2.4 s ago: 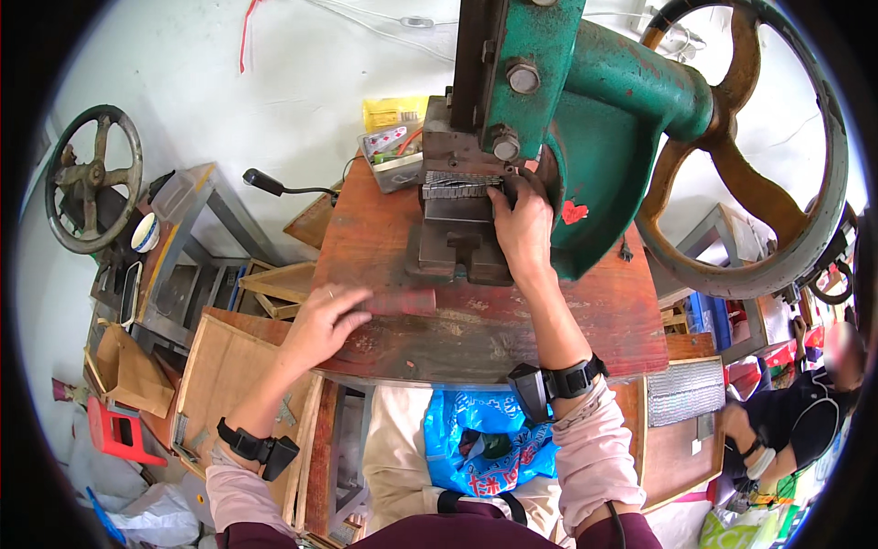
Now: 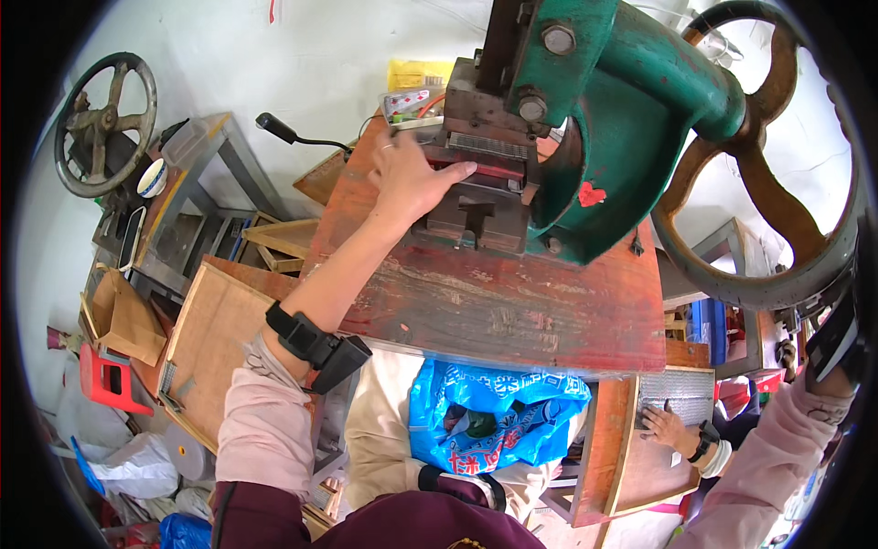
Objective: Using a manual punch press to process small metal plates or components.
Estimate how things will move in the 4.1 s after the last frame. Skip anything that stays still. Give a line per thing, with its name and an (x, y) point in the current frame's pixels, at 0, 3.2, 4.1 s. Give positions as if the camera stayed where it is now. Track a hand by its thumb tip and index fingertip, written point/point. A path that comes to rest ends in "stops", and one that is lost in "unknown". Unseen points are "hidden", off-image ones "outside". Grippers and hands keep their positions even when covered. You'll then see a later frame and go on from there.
flat red bar: (473, 163) (403, 300) (403, 300)
large press handwheel with brown spokes: (757, 151) hidden (758, 197)
stack of ribbed metal strips: (487, 145) (450, 173) (464, 398)
left hand: (462, 165)/(418, 142) (458, 195)/(433, 175) (466, 412)/(443, 405)

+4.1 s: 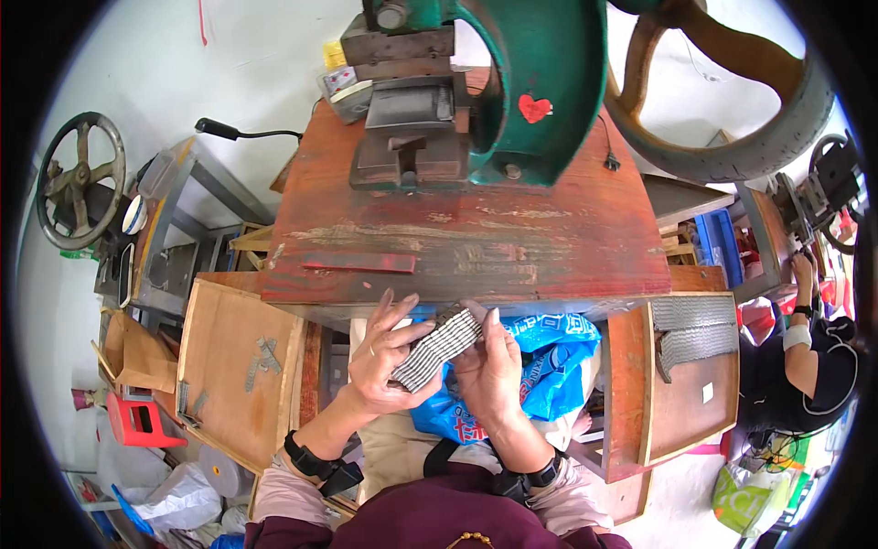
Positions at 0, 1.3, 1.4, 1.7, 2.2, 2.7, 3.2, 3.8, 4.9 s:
stack of ribbed metal strips: hidden (207, 405) (207, 406) (207, 406) (206, 404) (208, 399) (214, 413) (214, 413) (312, 295)
left hand: (443, 365)/(411, 358) (205, 429)/(206, 425) (205, 429)/(205, 426) (205, 428)/(203, 421) (210, 402)/(205, 394) (213, 404)/(207, 394) (199, 397)/(185, 391) (203, 409)/(198, 402) (304, 326)/(299, 291)
right hand: (488, 318)/(467, 301) (482, 374)/(485, 358) (483, 374)/(486, 358) (484, 373)/(487, 357) (475, 378)/(478, 363) (473, 383)/(475, 365) (473, 381)/(477, 364) (473, 378)/(475, 364) (452, 325)/(459, 270)

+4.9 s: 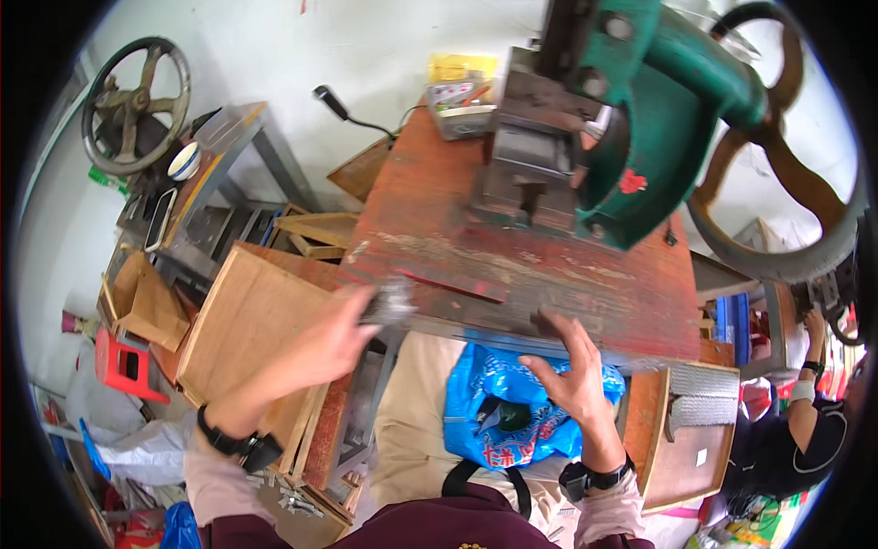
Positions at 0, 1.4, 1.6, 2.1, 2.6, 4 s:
flat red bar: (453, 285) (453, 285) (453, 285) (453, 285) (526, 146) (506, 145)
stack of ribbed metal strips: (390, 302) (564, 279) (526, 165) (532, 140) stops
left hand: (372, 331)/(373, 294) (525, 287)/(544, 240) (499, 180)/(464, 109) (439, 242)/(434, 193) (496, 153)/(478, 136) (514, 147)/(459, 132)
right hand: (525, 359)/(545, 311) (566, 298)/(590, 242) (542, 194)/(591, 145) (561, 150)/(588, 127) (571, 172)/(595, 147) unknown

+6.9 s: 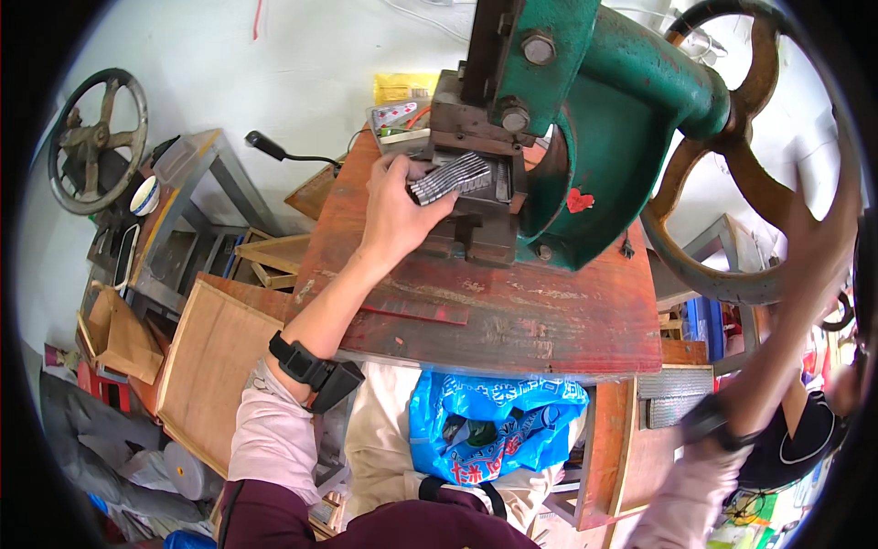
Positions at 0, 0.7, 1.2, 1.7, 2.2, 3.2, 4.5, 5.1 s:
large press handwheel with brown spokes: (748, 144) (729, 173) stops
stack of ribbed metal strips: (450, 178) (439, 403) (454, 420) (460, 418) (465, 421) hidden hidden hidden
small bunch of metal link strips: (256, 386) (256, 386) (256, 386) (256, 386) (256, 386) (256, 386) (267, 363) (275, 383)
left hand: (452, 198)/(426, 175) (438, 415)/(422, 413) (451, 432)/(432, 429) (456, 429)/(438, 430) (460, 431)/(445, 427) (277, 435)/(264, 431) (274, 371)/(270, 367) (277, 398)/(281, 388)
right hand: (805, 153)/(827, 146) (483, 375)/(473, 355) (534, 388)/(485, 371) (537, 390)/(488, 371) (540, 391)/(492, 372) (466, 431)/(474, 405) (457, 440)/(462, 424) (460, 441)/(465, 418)

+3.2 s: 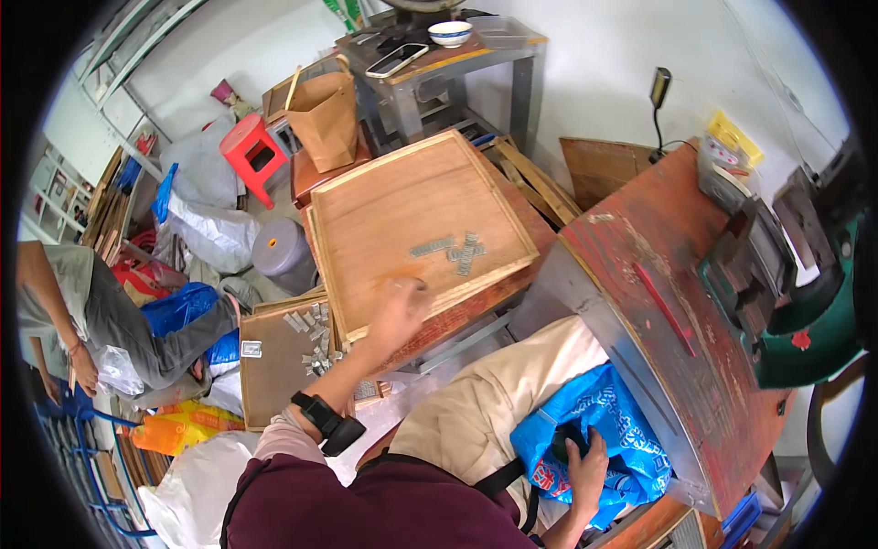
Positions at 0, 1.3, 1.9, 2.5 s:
small bunch of metal link strips: (454, 250) (475, 243) (469, 263) (446, 228)
left hand: (430, 302)/(421, 289) (467, 253)/(465, 248) (449, 275)/(460, 271) (426, 229)/(421, 232)
right hand: (572, 442)/(595, 428) (555, 443)/(570, 434) stops

